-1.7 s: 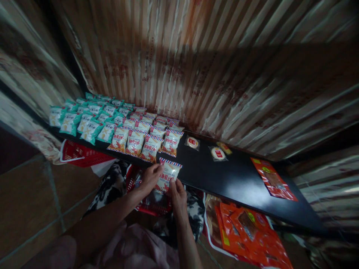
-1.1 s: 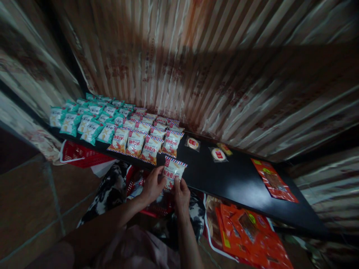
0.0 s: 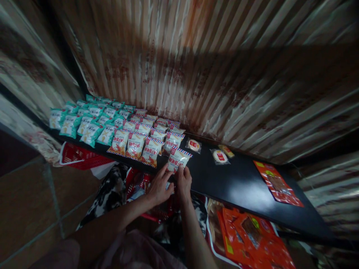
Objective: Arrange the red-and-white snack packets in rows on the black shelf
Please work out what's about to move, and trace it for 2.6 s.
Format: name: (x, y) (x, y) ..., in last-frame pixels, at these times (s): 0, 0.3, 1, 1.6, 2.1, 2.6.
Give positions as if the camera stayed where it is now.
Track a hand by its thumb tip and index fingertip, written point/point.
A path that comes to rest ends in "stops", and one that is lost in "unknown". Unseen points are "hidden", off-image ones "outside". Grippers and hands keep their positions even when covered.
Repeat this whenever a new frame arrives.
red-and-white snack packet: (177, 161) (176, 160) (172, 155) (171, 154) stops
left hand: (171, 184)/(175, 173) (170, 182)/(174, 172) (167, 175)/(170, 168) (165, 174)/(170, 168) (162, 174)/(168, 166) (164, 166)/(168, 155)
right hand: (182, 165)/(177, 167) (180, 163)/(176, 164) (176, 157)/(174, 156) (175, 157)/(176, 154) stops

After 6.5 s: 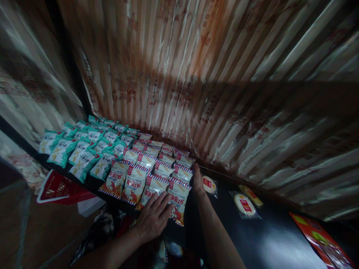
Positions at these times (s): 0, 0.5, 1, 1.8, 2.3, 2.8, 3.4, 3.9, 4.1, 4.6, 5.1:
left hand: (167, 217)/(173, 206) (168, 218)/(174, 206) (167, 217)/(173, 206) (146, 209)/(150, 195) (143, 207)/(144, 190) (140, 202)/(141, 190) (133, 198)/(136, 184) (132, 196)/(134, 181) (137, 205)/(140, 189) (147, 216)/(154, 202) (145, 213)/(152, 200)

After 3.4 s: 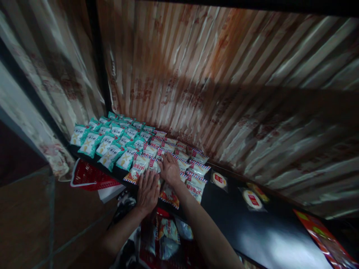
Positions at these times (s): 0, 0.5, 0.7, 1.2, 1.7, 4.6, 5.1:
red-and-white snack packet: (194, 188) (194, 188) (194, 188) (191, 189) (189, 190) (191, 197) (191, 197)
left hand: (157, 187)/(159, 175) (156, 185)/(158, 173) (161, 193)/(164, 180) (171, 203)/(177, 192) (168, 200)/(174, 190) (201, 166)/(201, 160) (201, 167)/(198, 160)
right hand: (160, 162)/(162, 155) (162, 162)/(164, 155) (175, 176)/(178, 166) (193, 197)/(198, 188) (192, 199)/(196, 189) (208, 174)/(200, 170) unknown

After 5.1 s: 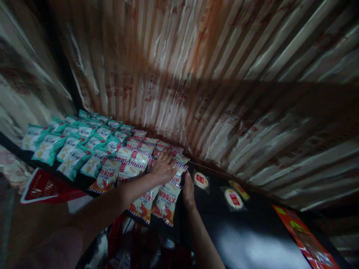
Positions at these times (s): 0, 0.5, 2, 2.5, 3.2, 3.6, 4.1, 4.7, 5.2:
left hand: (178, 168)/(176, 161) (164, 220)/(172, 205) (150, 216)/(154, 205) (149, 216)/(154, 204) (123, 191)/(126, 175) (125, 188)/(125, 172) (124, 188)/(123, 173) (137, 207)/(141, 190) (149, 207)/(152, 191)

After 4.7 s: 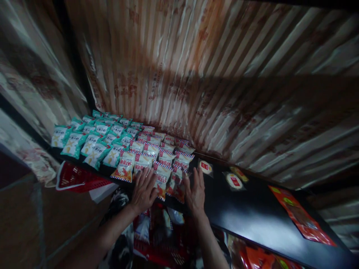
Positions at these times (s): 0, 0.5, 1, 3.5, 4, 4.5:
left hand: (156, 188)/(158, 175) (165, 188)/(167, 176) (168, 188)/(170, 174) (175, 178)/(176, 167) (174, 174)/(173, 164) (168, 182)/(171, 174)

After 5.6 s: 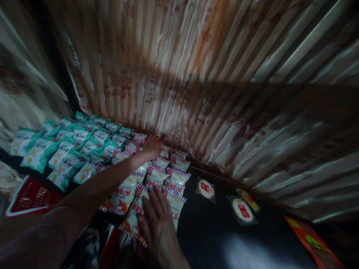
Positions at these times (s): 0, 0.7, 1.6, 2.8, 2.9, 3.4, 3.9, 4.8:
left hand: (160, 148)/(163, 146) (167, 151)/(167, 151) (170, 156)/(173, 156) (131, 231)/(137, 209) (121, 218)/(122, 197) (120, 202)/(118, 182) (120, 197)/(117, 180) (138, 244)/(140, 218)
right hand: (142, 219)/(141, 198) (143, 221)/(141, 199) (171, 218)/(174, 201) (135, 188)/(139, 174) (128, 183)/(132, 168) (120, 167)/(127, 154) (119, 165)/(125, 156) (138, 216)/(143, 196)

